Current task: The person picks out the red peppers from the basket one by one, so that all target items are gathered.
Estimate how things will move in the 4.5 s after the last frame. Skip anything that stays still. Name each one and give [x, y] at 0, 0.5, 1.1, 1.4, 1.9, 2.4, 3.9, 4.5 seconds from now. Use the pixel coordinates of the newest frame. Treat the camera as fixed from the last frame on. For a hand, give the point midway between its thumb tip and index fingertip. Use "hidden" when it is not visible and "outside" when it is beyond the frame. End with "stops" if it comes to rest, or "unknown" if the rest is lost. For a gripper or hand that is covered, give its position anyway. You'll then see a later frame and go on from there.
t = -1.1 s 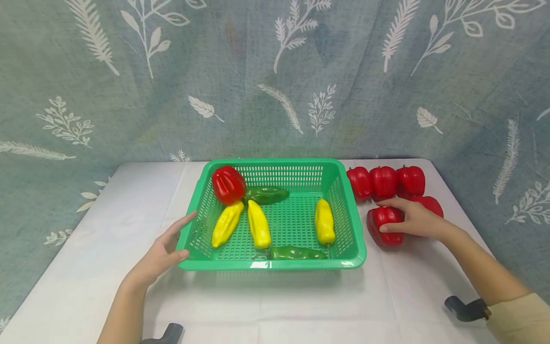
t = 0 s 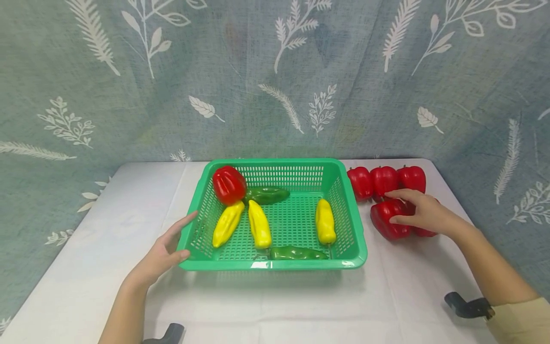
right hand: [378, 210] [376, 195] [364, 179] [357, 169] [332, 154] [304, 140] [218, 156] [207, 164]

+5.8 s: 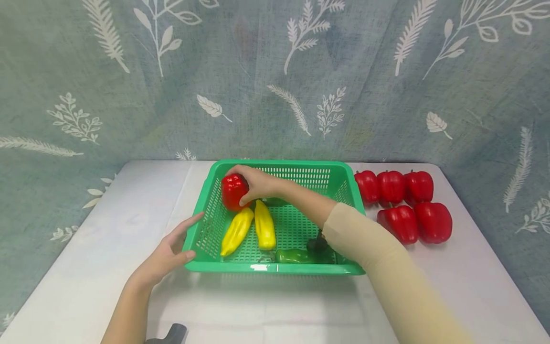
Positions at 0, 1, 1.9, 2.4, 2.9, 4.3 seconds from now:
red bell pepper: [235, 192] [235, 201] [242, 192] [262, 182] [287, 182] [365, 193]
right hand: [222, 191] [225, 199] [232, 188] [253, 179] [277, 179] [359, 193]

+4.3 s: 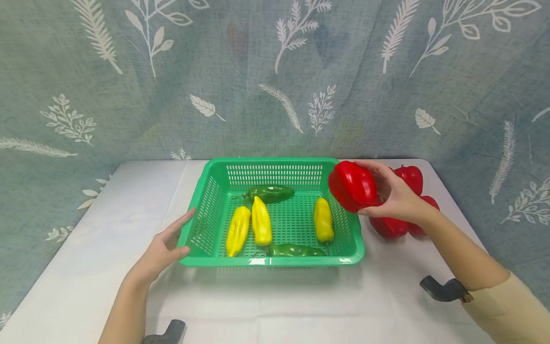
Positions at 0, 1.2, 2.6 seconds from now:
red bell pepper: [353, 187] [375, 217] [371, 218]
right hand: [348, 187] [365, 220] [363, 223]

